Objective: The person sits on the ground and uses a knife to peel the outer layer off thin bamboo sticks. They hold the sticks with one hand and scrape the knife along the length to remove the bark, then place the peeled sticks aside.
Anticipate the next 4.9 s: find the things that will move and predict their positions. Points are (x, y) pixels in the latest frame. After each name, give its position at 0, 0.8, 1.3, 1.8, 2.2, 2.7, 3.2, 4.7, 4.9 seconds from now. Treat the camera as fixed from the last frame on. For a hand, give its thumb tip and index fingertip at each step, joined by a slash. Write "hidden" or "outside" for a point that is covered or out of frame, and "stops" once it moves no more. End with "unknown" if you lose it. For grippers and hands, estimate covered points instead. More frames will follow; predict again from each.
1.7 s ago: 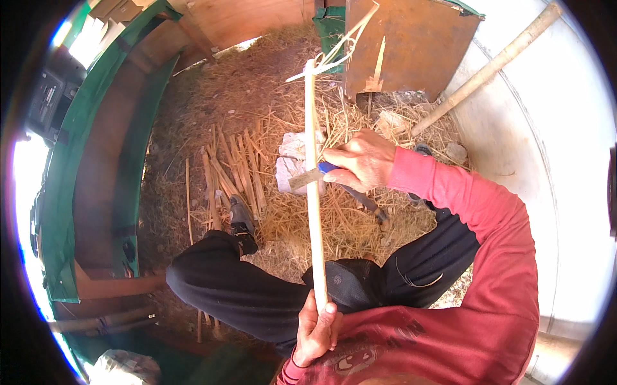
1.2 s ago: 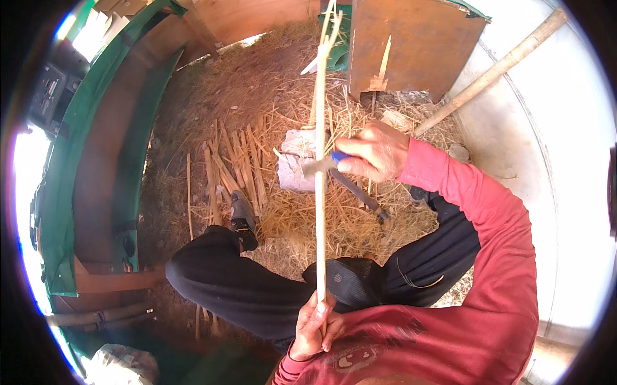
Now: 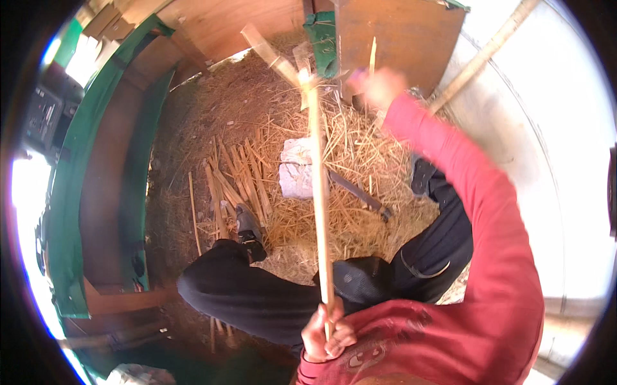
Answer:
long thin bamboo stick: (319, 197) (327, 202) (330, 204) (319, 186) (323, 197) (297, 183) (294, 189) (304, 191) (310, 188)
blue utility knife: (357, 75) (339, 120) (338, 107) (329, 165) (347, 95) (328, 174) (311, 173) (318, 128) (333, 108)
left hand: (312, 303)/(327, 318) (324, 299)/(335, 314) (331, 301)/(338, 314) (325, 294)/(333, 305) (338, 307)/(343, 313) (319, 296)/(333, 305) (317, 297)/(332, 308) (321, 300)/(333, 311) (322, 301)/(334, 314)
right hand: (343, 94)/(356, 95) (333, 132)/(339, 128) (338, 114)/(343, 113) (332, 167)/(346, 167) (340, 106)/(349, 108) (324, 190)/(332, 175) (318, 157)/(335, 149) (322, 140)/(333, 130) (332, 117)/(343, 118)

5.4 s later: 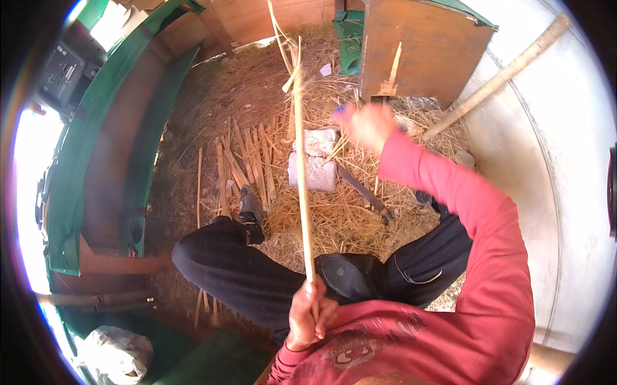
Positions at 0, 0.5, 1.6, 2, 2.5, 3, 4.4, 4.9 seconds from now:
long thin bamboo stick: (302, 181) (312, 173) (314, 182) (338, 191) (316, 177) (314, 182) (306, 174) (306, 180)
blue utility knife: (339, 112) (322, 179) (328, 148) (362, 96) (329, 180) (326, 171) (321, 170) (367, 75)
left hand: (305, 287)/(318, 299) (308, 288)/(319, 302) (311, 288)/(320, 301) (323, 291)/(329, 303) (311, 290)/(318, 305) (301, 291)/(312, 309) (303, 284)/(316, 299) (297, 289)/(314, 308)
right hand: (332, 129)/(350, 125) (323, 187)/(334, 170) (330, 158)/(341, 149) (357, 102)/(369, 108) (329, 191)/(333, 173) (326, 184)/(330, 166) (329, 174)/(343, 164) (372, 74)/(382, 84)

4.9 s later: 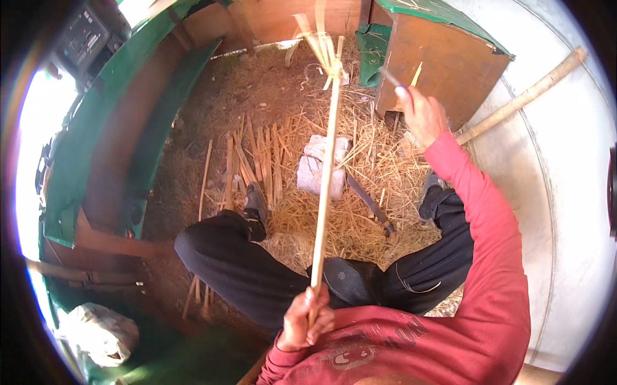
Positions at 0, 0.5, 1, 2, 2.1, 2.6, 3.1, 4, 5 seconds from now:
long thin bamboo stick: (326, 181) (326, 184) (331, 177) (342, 191) (342, 197) (309, 146) (305, 157) (290, 147) (284, 153)
blue utility knife: (402, 90) (343, 181) (383, 117) (381, 104) (395, 123) (361, 213) (342, 254) stops
dark steel machete: (370, 203) (370, 203) (370, 203) (370, 203) (370, 203) (370, 203) (364, 195) (351, 132) (330, 184)
left hand: (304, 286)/(318, 306) (310, 288)/(319, 306) (307, 279)/(320, 302) (319, 285)/(321, 302) (315, 289)/(317, 303) (283, 196)/(283, 200) (282, 159)/(281, 154) (280, 136)/(275, 126) (276, 142)/(264, 134)
right hand: (399, 89)/(405, 99) (340, 196)/(350, 174) (378, 125)/(388, 129) (376, 99)/(385, 115) (382, 104)/(397, 134) (354, 215)/(363, 217) (384, 233)/(392, 223) (386, 174)/(381, 185) (342, 205)/(351, 214)

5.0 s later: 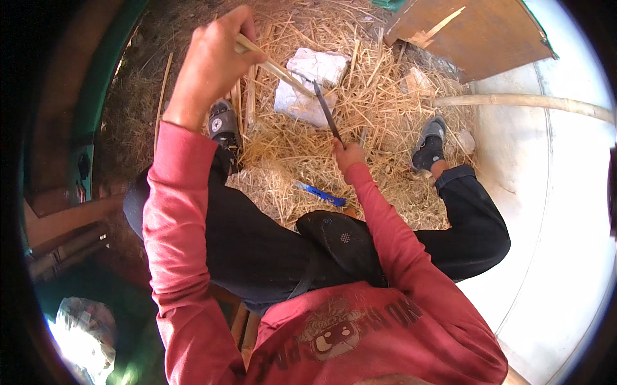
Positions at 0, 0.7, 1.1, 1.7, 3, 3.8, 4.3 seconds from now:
long thin bamboo stick: (276, 70) (272, 73) (269, 75) (267, 76) (261, 64) (281, 79) (283, 118)
blue utility knife: (323, 194) (323, 194) (323, 194) (323, 194) (313, 190) (335, 154) (297, 145)
dark steel machete: (328, 116) (339, 75) (330, 84) (339, 79) (352, 151) stops
left hand: (265, 53)/(246, 39) (249, 49)/(235, 41) (251, 44)/(237, 39) (247, 52)/(228, 42) (227, 2)/outside (252, 61)/(243, 38) (240, 123)/(232, 110)
right hand: (331, 137)/(338, 147) (335, 121)/(335, 127) (333, 122)/(336, 132) (334, 119)/(332, 123) (317, 203)/(317, 191) (319, 160)/(336, 151) (286, 158)/(295, 131)

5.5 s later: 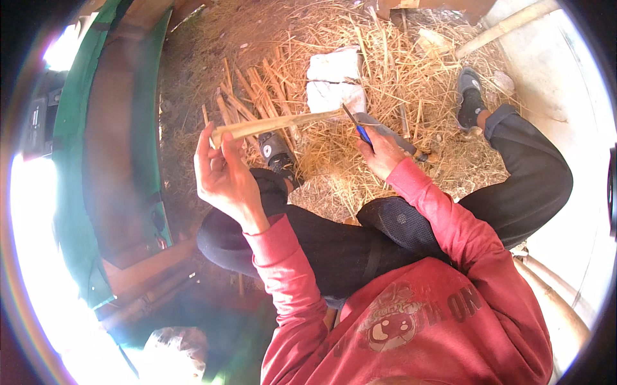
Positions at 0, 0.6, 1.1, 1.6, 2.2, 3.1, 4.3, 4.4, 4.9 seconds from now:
long thin bamboo stick: (284, 121) (293, 122) (297, 129) (287, 122) (313, 128) (286, 131) (286, 130) (283, 132) (288, 129)
blue utility knife: (363, 134) (355, 138) (280, 162) (345, 126) (359, 140) (310, 133) (336, 119) (310, 123) (325, 124)
left hand: (231, 137)/(208, 130) (235, 141)/(218, 127) (245, 161)/(241, 150) (242, 158)/(233, 148) (269, 156)/(261, 151) (226, 163)/(219, 156) (220, 165)/(214, 162) (220, 167)/(214, 163) (222, 165)/(212, 159)
right hand: (360, 144)/(361, 135) (345, 150)/(349, 148) (280, 183)/(291, 175) (341, 132)/(346, 133) (353, 148)/(360, 143) (302, 144)/(312, 141) (332, 129)/(339, 125) (312, 140)/(315, 135) (322, 134)/(327, 126)

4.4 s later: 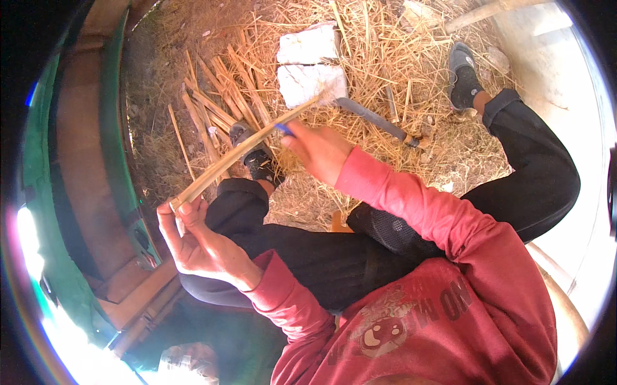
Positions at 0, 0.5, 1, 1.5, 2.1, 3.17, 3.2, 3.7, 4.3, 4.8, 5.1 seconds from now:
long thin bamboo stick: (251, 143) (257, 138) (257, 138) (257, 136) (241, 144) hidden hidden (226, 153) (233, 149) (236, 146) (239, 147)
blue utility knife: (283, 129) (301, 121) (299, 115) (340, 108) (293, 133) (322, 92) (320, 88) (315, 110) (293, 127) (306, 123) (296, 127)
left hand: (180, 203)/(175, 197) (182, 200)/(170, 192) (187, 201)/(173, 189) (192, 198)/(179, 186) (181, 194)/(177, 179) (217, 143)/(189, 139) (214, 147)/(187, 144) (206, 177)/(186, 169) (190, 190)/(182, 175) (193, 186)/(185, 171) (198, 190)/(188, 175)
right hand: (288, 141)/(292, 133) (300, 128)/(305, 117) (306, 122)/(308, 112) (338, 119)/(340, 114) (292, 146)/(298, 138) (311, 102)/(312, 84) (310, 100)/(313, 82) (313, 117)/(320, 111) (298, 138)/(305, 136) (302, 129)/(311, 127) (297, 139)/(302, 135)

